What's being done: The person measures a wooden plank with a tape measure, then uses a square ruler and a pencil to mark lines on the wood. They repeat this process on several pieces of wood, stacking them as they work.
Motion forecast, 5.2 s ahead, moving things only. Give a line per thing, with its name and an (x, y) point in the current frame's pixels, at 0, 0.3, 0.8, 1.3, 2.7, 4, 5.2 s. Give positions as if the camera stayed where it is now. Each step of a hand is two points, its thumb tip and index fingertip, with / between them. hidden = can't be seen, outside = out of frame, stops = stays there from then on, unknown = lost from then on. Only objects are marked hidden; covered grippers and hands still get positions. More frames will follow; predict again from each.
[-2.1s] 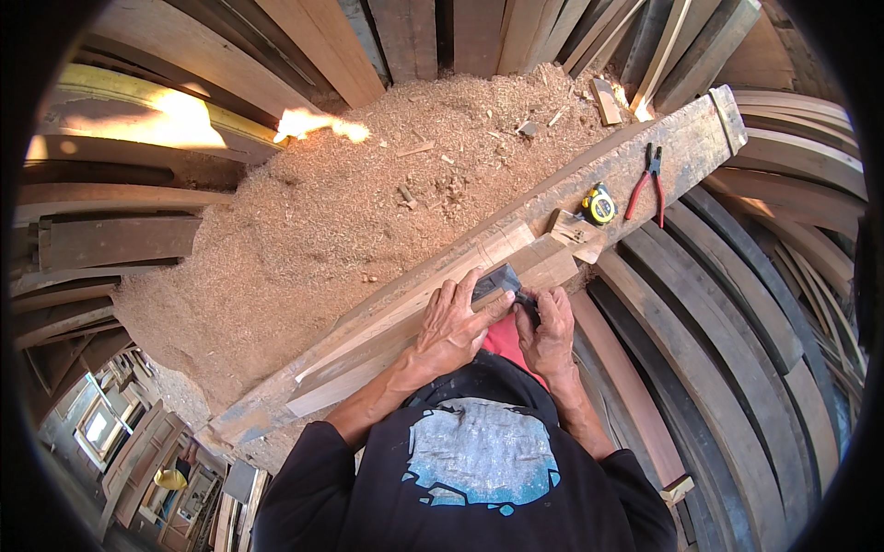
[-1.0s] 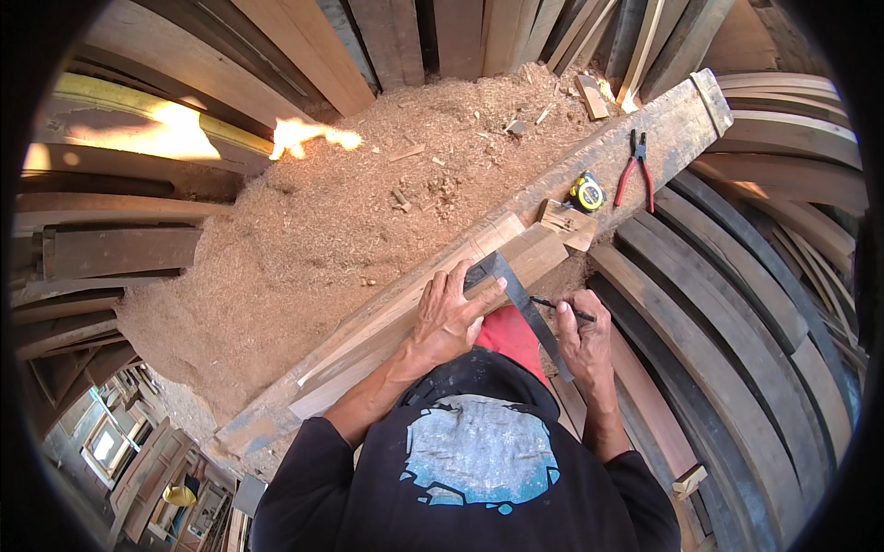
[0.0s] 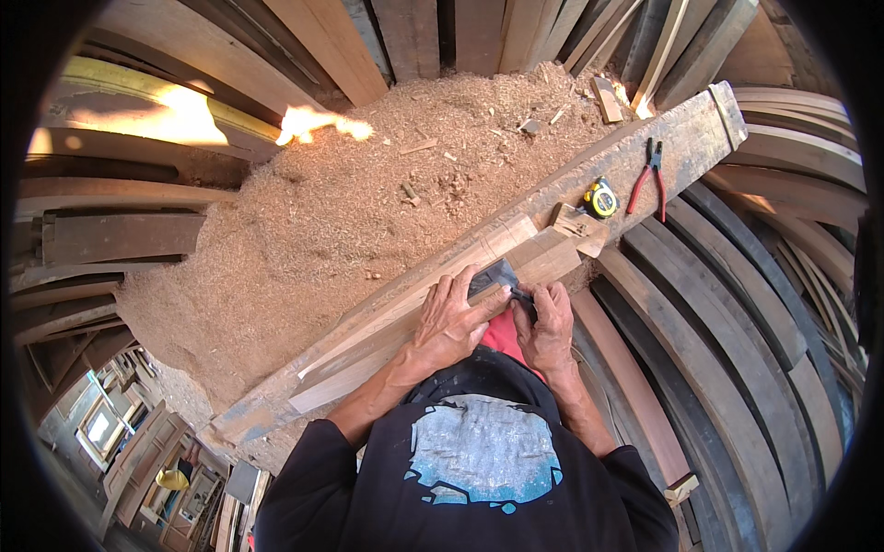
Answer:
metal try square: (507, 279) (507, 279) (507, 279) (520, 295) stops
black pencil: (524, 301) (524, 300) (528, 300) (554, 296) (568, 307) (562, 298) (553, 296)
right hand: (519, 306)/(523, 288) (519, 305)/(525, 288) (522, 303)/(525, 288) (551, 301)/(551, 286) (565, 303)/(561, 299) (560, 294)/(555, 293) (550, 297)/(546, 288)

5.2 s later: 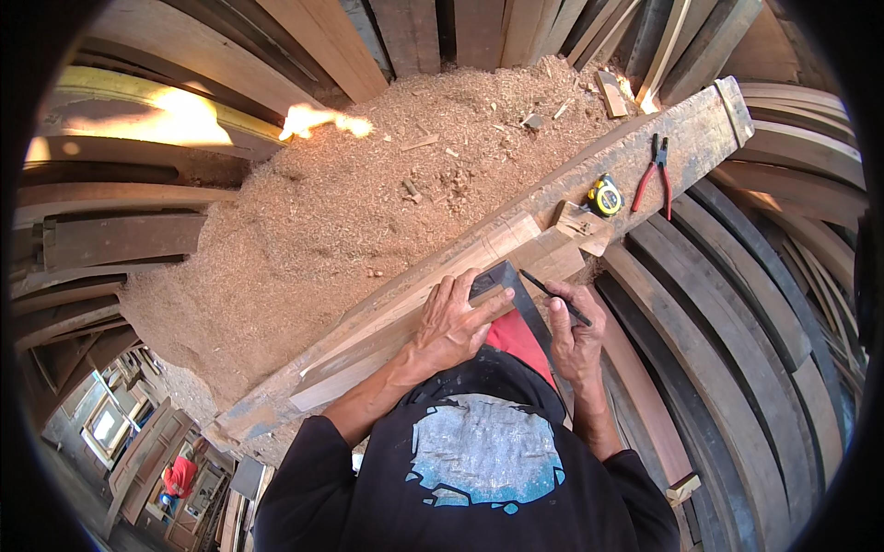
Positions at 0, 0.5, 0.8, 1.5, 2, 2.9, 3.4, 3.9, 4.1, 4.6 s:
metal try square: (522, 297) (525, 298) (531, 305) (588, 313) (593, 317) (494, 258) (515, 254) (532, 228) stops
black pencil: (555, 297) (570, 322) (530, 328) (580, 320) (584, 323) (517, 282) (543, 265) (552, 254) stops
tan-brown wooden plank: (403, 338) (403, 338) (403, 338) (427, 273) (423, 262) (452, 308) (429, 304) stops
left hand: (487, 322)/(513, 295) (483, 322)/(512, 290) (485, 335)/(493, 307) (405, 298)/(380, 270) (402, 254)/(389, 252) (456, 269)/(454, 256) (495, 294)/(508, 250) (521, 293)/(539, 240) stops
right hand: (552, 298)/(549, 289) (563, 320)/(564, 320) (518, 333)/(514, 327) (582, 305)/(572, 305) (577, 311)/(564, 311) (507, 290)/(497, 287) (537, 275)/(541, 255) (545, 263)/(553, 242) stops

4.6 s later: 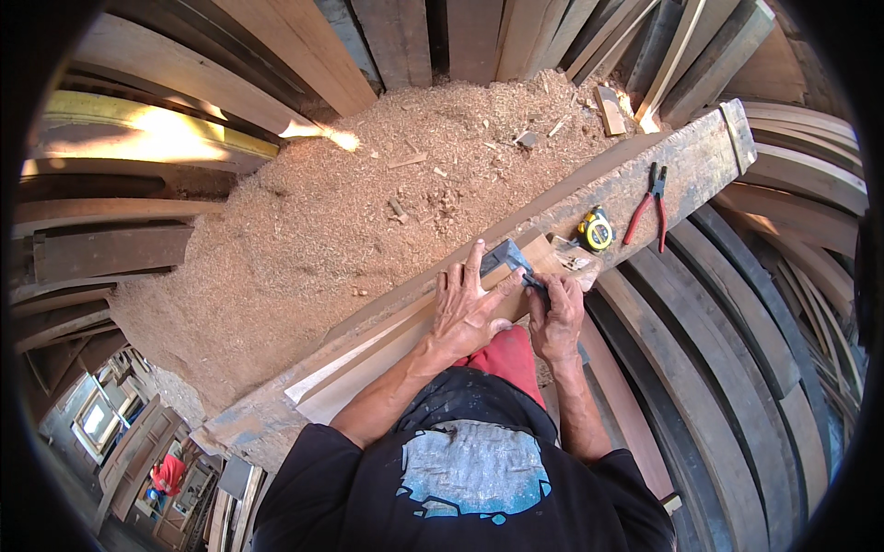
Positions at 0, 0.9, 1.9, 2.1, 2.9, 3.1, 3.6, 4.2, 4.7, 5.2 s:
metal try square: (518, 261) (521, 272) (514, 274) (516, 280) (524, 277) (526, 278) (488, 302) (494, 279) stops
black pencil: (537, 286) (549, 277) (559, 347) (553, 356) (536, 355) (545, 354) (531, 315) (513, 303) stops
left hand: (503, 325)/(526, 276) (500, 323)/(523, 272) (487, 317)/(508, 260) (482, 315)/(503, 257) (490, 310)/(509, 255) (487, 308)/(507, 258) (461, 336)/(474, 294) (481, 336)/(499, 295) (484, 335)/(503, 293) (484, 335)/(505, 292)
right hand: (533, 294)/(538, 277) (545, 279)/(542, 266) (555, 349)/(551, 339) (549, 356)/(545, 348) (530, 356)/(528, 350) (532, 353)/(532, 351) (525, 324)/(531, 314) (509, 313)/(513, 290) stops

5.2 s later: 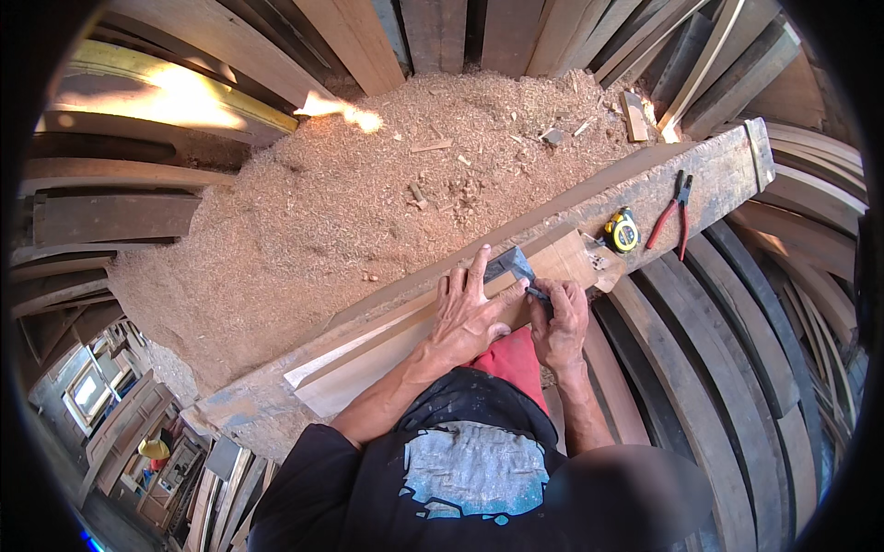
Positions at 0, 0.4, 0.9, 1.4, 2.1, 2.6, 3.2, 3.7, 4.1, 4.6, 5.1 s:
metal try square: (521, 268) (522, 267) (522, 268) (531, 285) (532, 289) (532, 294) (519, 297) (510, 279) (512, 273) stops
black pencil: (539, 295) (538, 296) (537, 295) (590, 298) (566, 315) (579, 337) (583, 330) (534, 298) stops
left hand: (502, 329)/(529, 286) (501, 330)/(526, 287) (501, 329)/(525, 287) (500, 328)/(528, 285) (497, 328)/(523, 282) (490, 324)/(514, 279) (477, 321)/(496, 276) (488, 326)/(507, 286) (492, 330)/(517, 290) stops
right hand: (534, 302)/(540, 284) (533, 302)/(539, 286) (534, 302)/(539, 286) (571, 292)/(573, 276) (563, 317)/(560, 304) (568, 332)/(564, 323) (577, 331)/(578, 335) (533, 312)/(541, 296) (525, 309)/(533, 286) stops

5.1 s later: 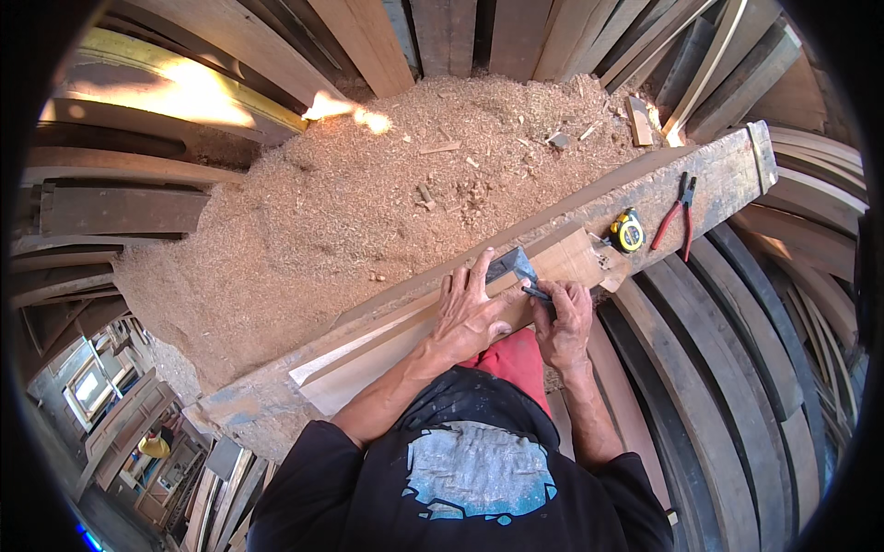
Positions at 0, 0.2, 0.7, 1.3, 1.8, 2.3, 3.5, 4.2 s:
metal try square: (524, 269) (524, 268) (533, 286) (535, 292) (534, 292) (526, 269) (536, 282) (537, 289)
black pencil: (537, 294) (539, 293) (566, 288) (581, 311) (586, 332) (544, 293) (565, 278) (590, 329)
right hand: (537, 303)/(542, 285) (537, 303)/(542, 286) (560, 292)/(559, 280) (576, 312)/(572, 303) (580, 329)/(579, 327) (540, 303)/(548, 285) (560, 281)/(559, 264) (584, 324)/(578, 317)

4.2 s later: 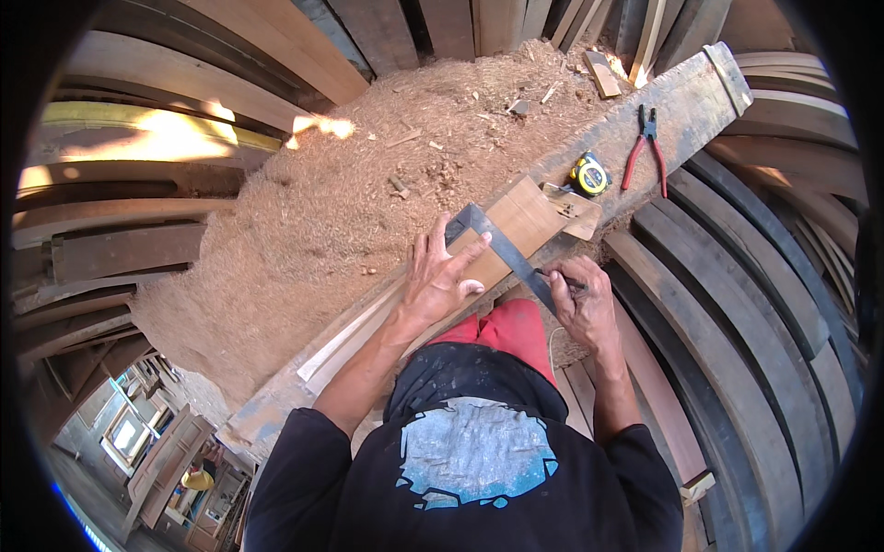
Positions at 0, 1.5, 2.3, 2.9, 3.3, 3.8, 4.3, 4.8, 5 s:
metal try square: (504, 248) (578, 295) (587, 291) (529, 246) (471, 240) (479, 238) stops
black pencil: (565, 280) (579, 305) (584, 302) (546, 307) (503, 288) (515, 288) stops
tan-brown wooden plank: (421, 293) (451, 280) (440, 288) (457, 307) stops
left hand: (475, 290)/(489, 242) (450, 309)/(433, 252) (425, 316)/(421, 240) (457, 308)/(434, 252) (480, 308)/(489, 260) (486, 298)/(505, 263) stops
right hand: (556, 276)/(550, 270) (578, 286)/(566, 286) (576, 290)/(567, 294) (534, 302)/(534, 298) (487, 288)/(488, 288) (495, 281)/(493, 281) stops

